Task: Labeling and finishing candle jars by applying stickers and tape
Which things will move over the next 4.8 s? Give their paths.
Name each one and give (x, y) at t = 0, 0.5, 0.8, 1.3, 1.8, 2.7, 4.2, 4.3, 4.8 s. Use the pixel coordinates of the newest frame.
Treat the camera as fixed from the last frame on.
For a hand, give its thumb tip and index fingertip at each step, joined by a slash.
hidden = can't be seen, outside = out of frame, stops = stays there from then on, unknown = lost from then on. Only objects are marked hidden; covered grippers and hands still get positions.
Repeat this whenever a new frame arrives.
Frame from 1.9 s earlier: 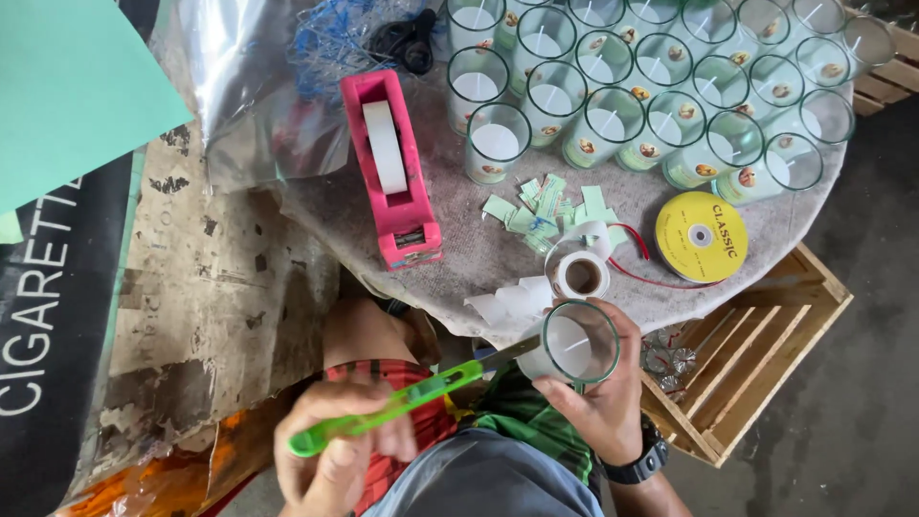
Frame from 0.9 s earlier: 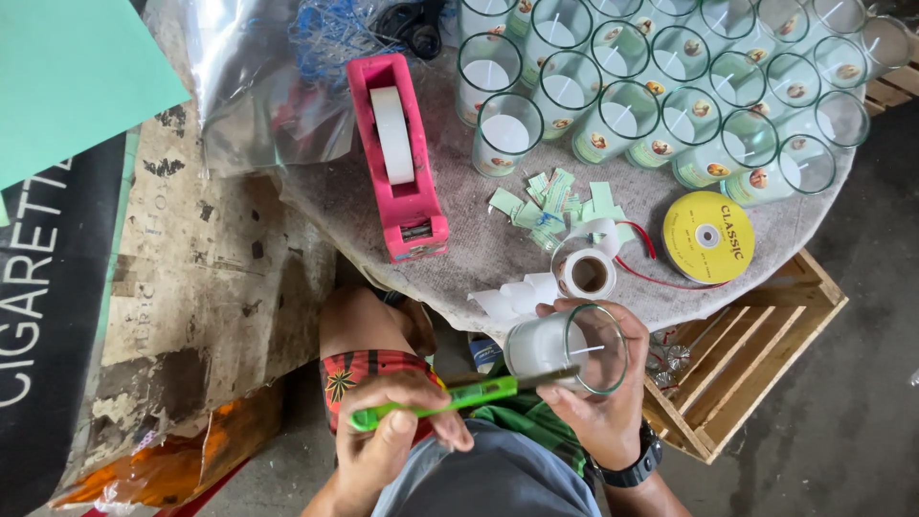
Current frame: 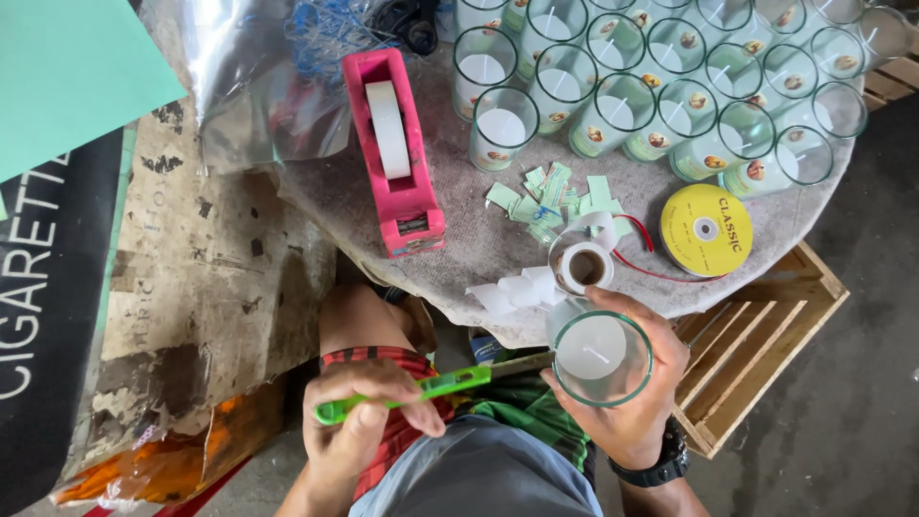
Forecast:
green utility knife: (424, 389) (433, 401) (430, 386) (423, 386) (471, 422) (486, 413) (456, 376) (451, 377) (442, 385)
glass jar with white candle: (596, 349) (594, 351) (592, 350) (594, 344) (599, 342) (589, 340) (563, 388) stops
left hand: (377, 405)/(414, 392) (389, 418)/(430, 410) (389, 401)/(430, 399) (379, 416)/(422, 401) (431, 473)/(470, 430) (449, 473)/(481, 420) (418, 390)/(452, 381) (411, 393)/(445, 382) (398, 400)/(438, 390)
right hand: (545, 369)/(601, 301) (561, 366)/(614, 308) (555, 364)/(624, 310) (553, 355)/(607, 297) (549, 365)/(636, 306) (548, 377)/(625, 305) (628, 328)/(535, 324) (628, 338)/(533, 330) (616, 331)/(547, 336)

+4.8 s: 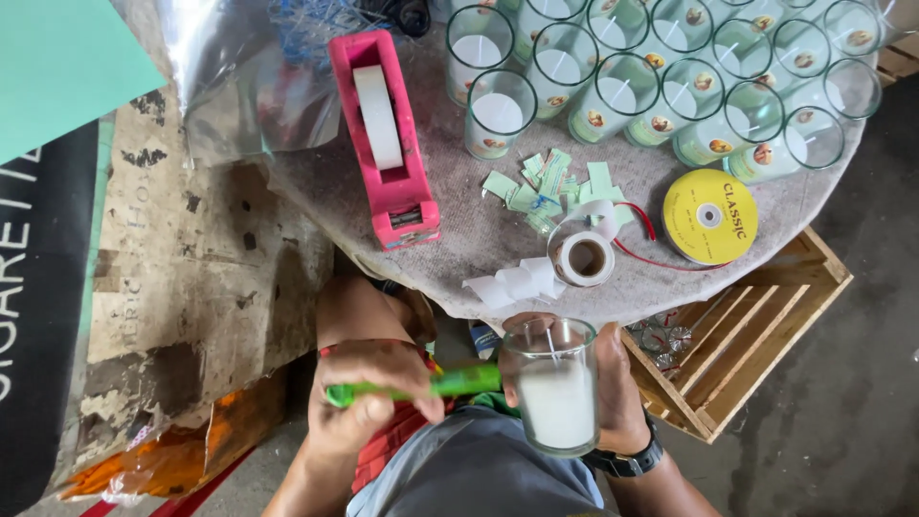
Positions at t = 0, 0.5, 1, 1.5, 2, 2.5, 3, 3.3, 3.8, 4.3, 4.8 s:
green utility knife: (431, 385) (364, 394) (417, 402) (418, 405) (415, 406) (419, 412) (422, 409) (424, 412) (414, 399) (417, 405) (430, 409)
glass jar with white candle: (554, 388) (555, 338) (573, 338) (572, 338) stops
left hand: (384, 403)/(428, 390) (335, 434)/(358, 403) (409, 423)/(421, 407) (416, 428)/(422, 409) (415, 428)/(418, 408) (419, 433)/(422, 418) (425, 430)/(425, 415) (425, 432)/(428, 415) (406, 422)/(417, 402) (420, 427)/(421, 406) (434, 431)/(434, 416)
right hand: (613, 324)/(542, 330) (519, 378)/(566, 288) (538, 349)/(570, 306) (543, 351)/(565, 307) (540, 352)/(557, 304) (556, 341)/(557, 306) (545, 347)/(554, 307) (553, 344)/(554, 306) (537, 351)/(561, 307) stops

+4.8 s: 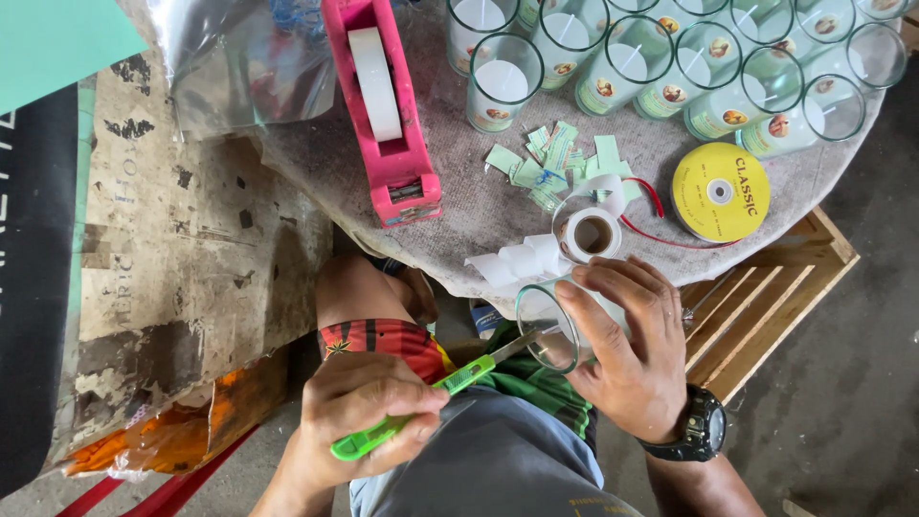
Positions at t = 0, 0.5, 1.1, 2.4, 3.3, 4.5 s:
green utility knife: (434, 393) (432, 390) (431, 390) (426, 374) (437, 372) (442, 371)
left hand: (439, 416)/(438, 400) (436, 409)/(439, 392) (431, 413)/(436, 396) (427, 391)/(432, 375) (434, 391)/(443, 375) (442, 386)/(446, 373)

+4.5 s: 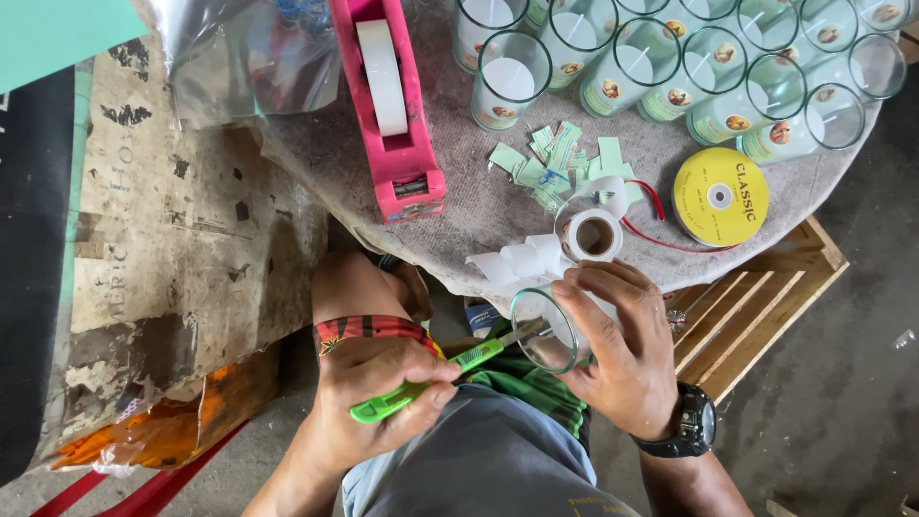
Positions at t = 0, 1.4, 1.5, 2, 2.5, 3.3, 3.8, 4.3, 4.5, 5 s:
green utility knife: (448, 369) (432, 401) (437, 406) (439, 413) (443, 414) (438, 396) (431, 401) stops
glass jar with white candle: (570, 323) (571, 328) (573, 328) (584, 327) (592, 326) (593, 322) stops
left hand: (447, 385)/(451, 371) (426, 425)/(436, 402) (432, 429)/(437, 410) (437, 439)/(447, 414) (436, 444)/(448, 417) (431, 419)/(436, 400) (427, 426)/(432, 406) (433, 430)/(443, 410) (434, 428)/(433, 410) (426, 429)/(433, 410)
right hand: (533, 335)/(562, 285) (533, 342)/(568, 298) (537, 337)/(569, 302) (553, 350)/(580, 313) (563, 355)/(587, 325) (556, 324)/(589, 318) (560, 342)/(589, 315) (551, 323)/(586, 313) stops

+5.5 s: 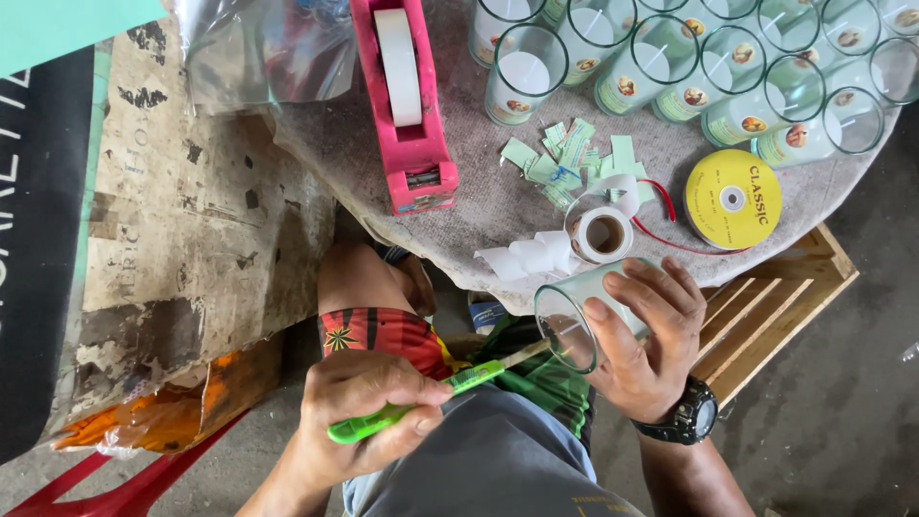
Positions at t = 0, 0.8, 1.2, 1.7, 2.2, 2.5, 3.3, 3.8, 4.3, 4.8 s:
green utility knife: (438, 392) (437, 373) (438, 371) (440, 373) (448, 368) (453, 369) (459, 364) (467, 374) (397, 360) (207, 363)
glass jar with white candle: (600, 314) (600, 308) (597, 306) (592, 309) (589, 314) (594, 316) (598, 314) (595, 315) (585, 309) (517, 308)
left hand: (434, 415)/(439, 395) (430, 396)/(439, 376) (432, 393)/(441, 376) (433, 399)/(442, 380) (444, 394)/(454, 369) (448, 397)/(457, 370) (456, 395)/(465, 370) (461, 400)/(470, 377) (376, 387)/(390, 369) (143, 404)/(179, 378)
right hand: (556, 317)/(591, 304) (561, 314)/(599, 300) (558, 314)/(592, 298) (553, 315)/(587, 299) (556, 329)/(589, 303) (560, 331)/(596, 307) (558, 325)/(604, 308) (561, 343)/(602, 306) (544, 316)/(598, 278) (485, 319)/(516, 260)

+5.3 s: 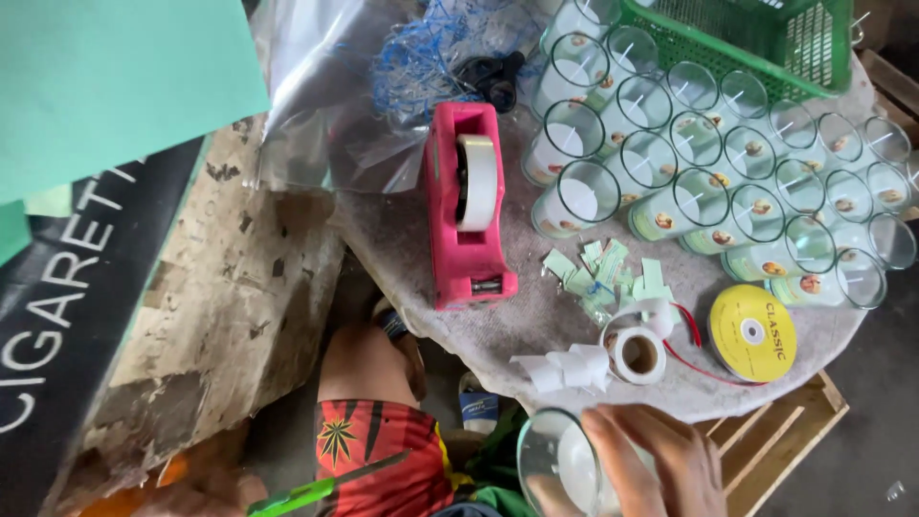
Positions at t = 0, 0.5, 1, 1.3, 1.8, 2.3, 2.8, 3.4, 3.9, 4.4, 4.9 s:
green utility knife: (292, 498) outside (466, 485) (489, 504) (476, 489) (463, 507) (333, 475) (517, 278) (535, 256) stops
glass jar with white candle: (577, 462) (599, 457) (603, 463) (602, 460) (591, 454) (592, 460) (616, 472) (661, 420) (588, 318) (613, 323) (613, 323)
left hand: (188, 421)/(219, 427) (319, 503)/(323, 502) outside/(482, 499) outside/(489, 493) (477, 516)/(485, 492) (480, 516)/(480, 489) outside/(327, 486) (540, 378)/(556, 315) (520, 406)/(516, 362) (597, 390)/(602, 351) (543, 412)/(551, 382)
right hand: (538, 456)/(591, 410) (562, 454)/(618, 408) (573, 460)/(608, 417) (570, 469)/(605, 411) (564, 473)/(588, 405) (560, 477)/(591, 405) (580, 491)/(621, 399) (632, 456)/(688, 371) (563, 346)/(616, 280) (726, 279)/(731, 269) (720, 292)/(710, 282)

